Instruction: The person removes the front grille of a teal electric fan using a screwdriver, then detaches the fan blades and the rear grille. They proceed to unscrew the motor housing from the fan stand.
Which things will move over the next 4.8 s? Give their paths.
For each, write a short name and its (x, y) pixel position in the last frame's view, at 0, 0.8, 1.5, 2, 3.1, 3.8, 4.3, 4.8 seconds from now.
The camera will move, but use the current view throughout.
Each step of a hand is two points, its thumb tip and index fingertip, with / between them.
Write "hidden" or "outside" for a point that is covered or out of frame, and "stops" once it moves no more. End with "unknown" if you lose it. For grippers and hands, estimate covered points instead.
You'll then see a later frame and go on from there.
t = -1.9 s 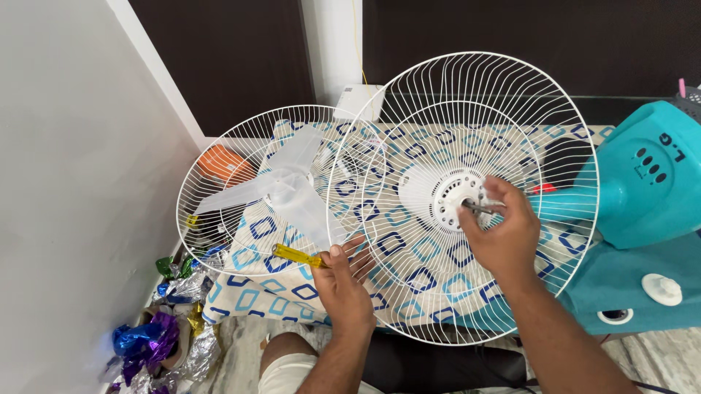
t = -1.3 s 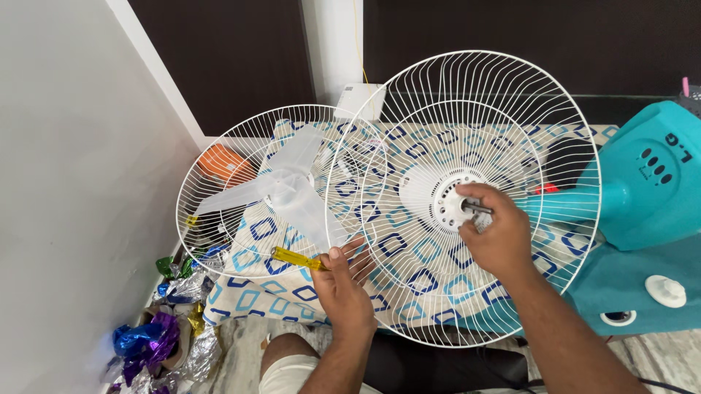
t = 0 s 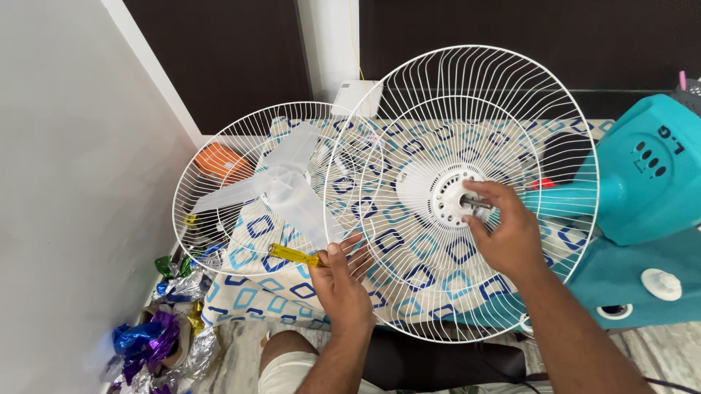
right hand: (459, 217)/(474, 186) (453, 216)/(465, 186) (453, 218)/(472, 187) (462, 219)/(465, 203) (452, 211)/(473, 189) (451, 214)/(481, 187) (465, 223)/(462, 206) (448, 212)/(471, 186)

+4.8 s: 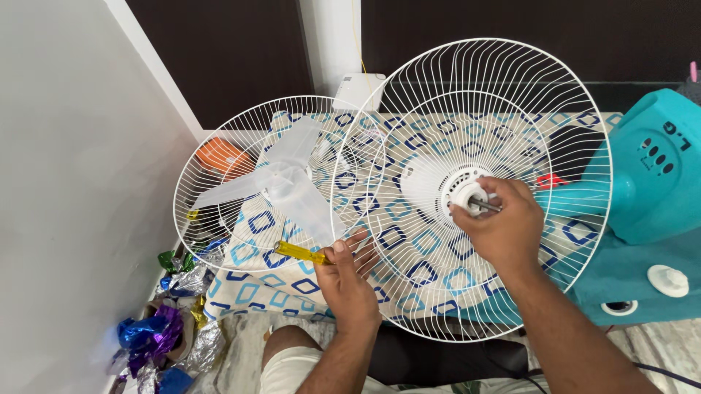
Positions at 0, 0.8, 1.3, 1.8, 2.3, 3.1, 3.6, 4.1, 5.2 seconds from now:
white plastic lock nut: (474, 201) (475, 202) (478, 202) (478, 204) (477, 204) (477, 205) (478, 207) (475, 217) hidden
right hand: (452, 208)/(476, 183) (456, 211)/(480, 182) (470, 212)/(473, 186) (458, 211)/(476, 185) (456, 214)/(484, 188) (468, 220)/(458, 197) (448, 216)/(480, 183) (461, 230)/(463, 199) (682, 212)/(682, 217)

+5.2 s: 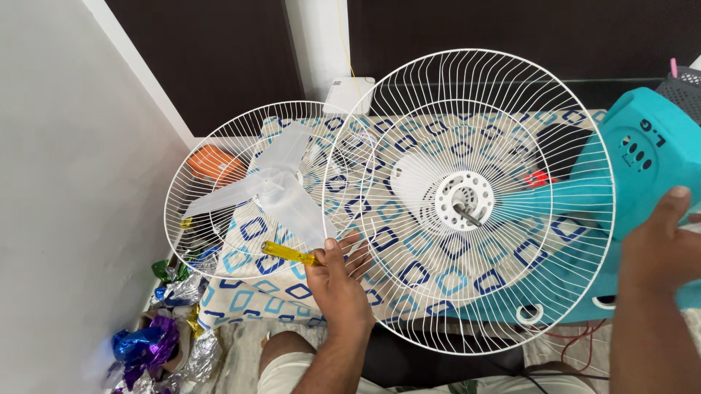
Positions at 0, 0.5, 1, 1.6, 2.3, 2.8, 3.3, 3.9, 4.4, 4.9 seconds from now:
white rear fan grille with perforated hub: (466, 201) (467, 202) (465, 210) (463, 253) (453, 250) (458, 218) (396, 181) (399, 154) (450, 127) (439, 129)
white plastic lock nut: hidden hidden hidden hidden hidden hidden hidden (512, 246) (542, 241) (533, 238)
yellow-handled screwdriver: (289, 253) (289, 250) (286, 246) (290, 254) (275, 249) (260, 237) (220, 251) (236, 199) (276, 169) (280, 175)
left hand: (328, 242)/(334, 257) (329, 239)/(333, 255) (326, 240)/(326, 252) (326, 254)/(322, 262) (313, 251)/(312, 263) (289, 237)/(313, 237) (250, 242)/(274, 241) (257, 200)/(280, 201) (319, 194)/(266, 196) (323, 204)/(276, 203)
right hand: (668, 201)/(669, 207) (676, 199)/(679, 197) (670, 174)/(680, 181) (668, 166)/(663, 172) (674, 188)/(672, 201) (669, 193)/(667, 202) (621, 205)/(608, 211) (511, 225)/(494, 213) (551, 219)/(533, 201) (542, 216)/(520, 199)

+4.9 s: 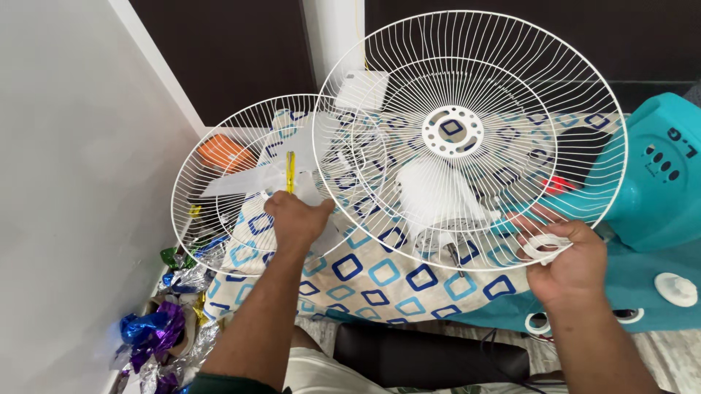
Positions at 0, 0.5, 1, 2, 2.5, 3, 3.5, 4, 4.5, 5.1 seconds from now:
white rear fan grille with perforated hub: (453, 132) (439, 118) (372, 146) (311, 172) (285, 184) (281, 183) (280, 185) (280, 185) (289, 182) (282, 185)
white plastic lock nut: (545, 247) (534, 235) (478, 222) (407, 234) (388, 244) hidden hidden hidden (327, 226) (327, 226)
yellow-handled screwdriver: (290, 173) (223, 168) (156, 182) (117, 230) (118, 235) (125, 218) (239, 176) (157, 211) (142, 241) (157, 252)
translucent three-blade fan propeller: (287, 178) (252, 168) (199, 139) (157, 187) (158, 199) (168, 194) (260, 182) (278, 187) stops
left hand: (332, 203)/(285, 200) (281, 184)/(249, 186) (209, 195)/(193, 195) (167, 234)/(154, 236) (175, 245)/(155, 243) (191, 236)/(159, 230) (288, 210)/(246, 203) (210, 223)/(175, 233) (183, 236)/(188, 239) (179, 247)/(200, 242)
right hand: (556, 226)/(534, 207) (546, 210)/(523, 196) (480, 192)/(463, 189) (403, 194)/(393, 199) (369, 199)/(364, 215) (359, 229)/(372, 205) (350, 235)/(366, 221) (354, 212)/(371, 212) (328, 264)/(325, 221) (331, 270)/(335, 263)

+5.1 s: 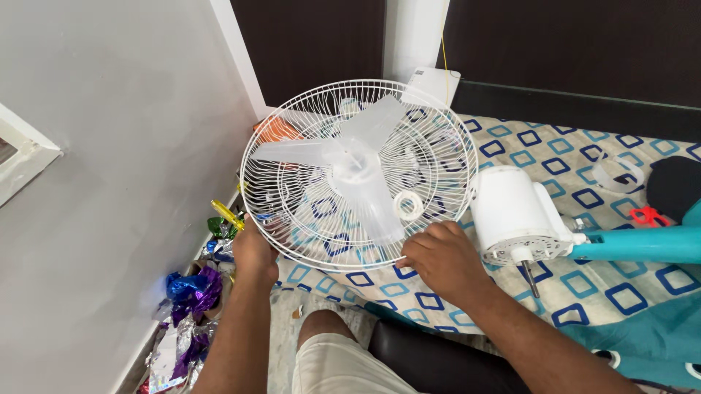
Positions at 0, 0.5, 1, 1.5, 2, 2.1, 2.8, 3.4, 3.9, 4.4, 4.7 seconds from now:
yellow-handled screwdriver: (228, 216) (227, 221) (256, 217) (499, 261) (533, 245) (533, 245) (541, 236) (546, 305) (537, 312) (550, 314) (535, 300)
teal fan stand with white motor: (666, 245) (666, 245) (666, 245) (666, 245) (698, 247) (700, 249) outside stops
left hand: (248, 214)/(266, 213) (238, 217)/(262, 234) (273, 225)/(296, 229) (532, 298)/(500, 302) (553, 286)/(528, 281) (547, 283)/(528, 281) (553, 272)/(531, 269) (534, 326)/(518, 324) (533, 312)/(532, 295) (518, 260)/(497, 202) (524, 258)/(490, 205)
right hand: (401, 265)/(407, 259) (396, 285)/(392, 249) (455, 305)/(465, 293) (658, 265)/(657, 269) (656, 237)/(673, 240) (660, 241)/(679, 242) (670, 253)/(700, 254) (636, 263)/(699, 273) (560, 315)/(533, 321) (562, 314)/(534, 308) (544, 309)/(528, 302)

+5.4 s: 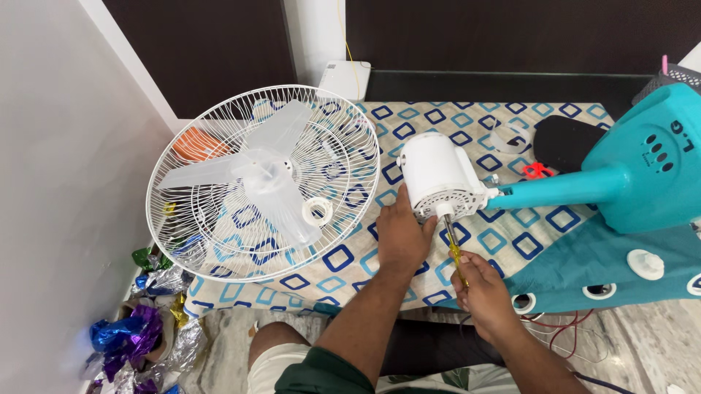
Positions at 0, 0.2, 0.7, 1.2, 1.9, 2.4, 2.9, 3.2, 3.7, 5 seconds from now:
yellow-handled screwdriver: (457, 257) (454, 256) (454, 255) (459, 248) (463, 254) (454, 242) (464, 251) (454, 255) (448, 252) (446, 257)
left hand: (436, 221)/(401, 186) (436, 222)/(402, 186) (434, 221)/(402, 185) (435, 221)/(406, 182) (437, 226)/(412, 175) (434, 226)/(412, 175) (432, 225)/(410, 176) (427, 233)/(410, 222) (443, 232)/(442, 236) (443, 228)/(441, 231)
right hand: (462, 258)/(449, 257) (461, 259)/(445, 258) (462, 260)/(446, 258) (465, 249)/(455, 246) (455, 252)/(460, 245) (458, 249)/(455, 258) (452, 246)/(463, 249) (446, 254)/(459, 256) (440, 256)/(455, 253) (461, 271)/(442, 270)

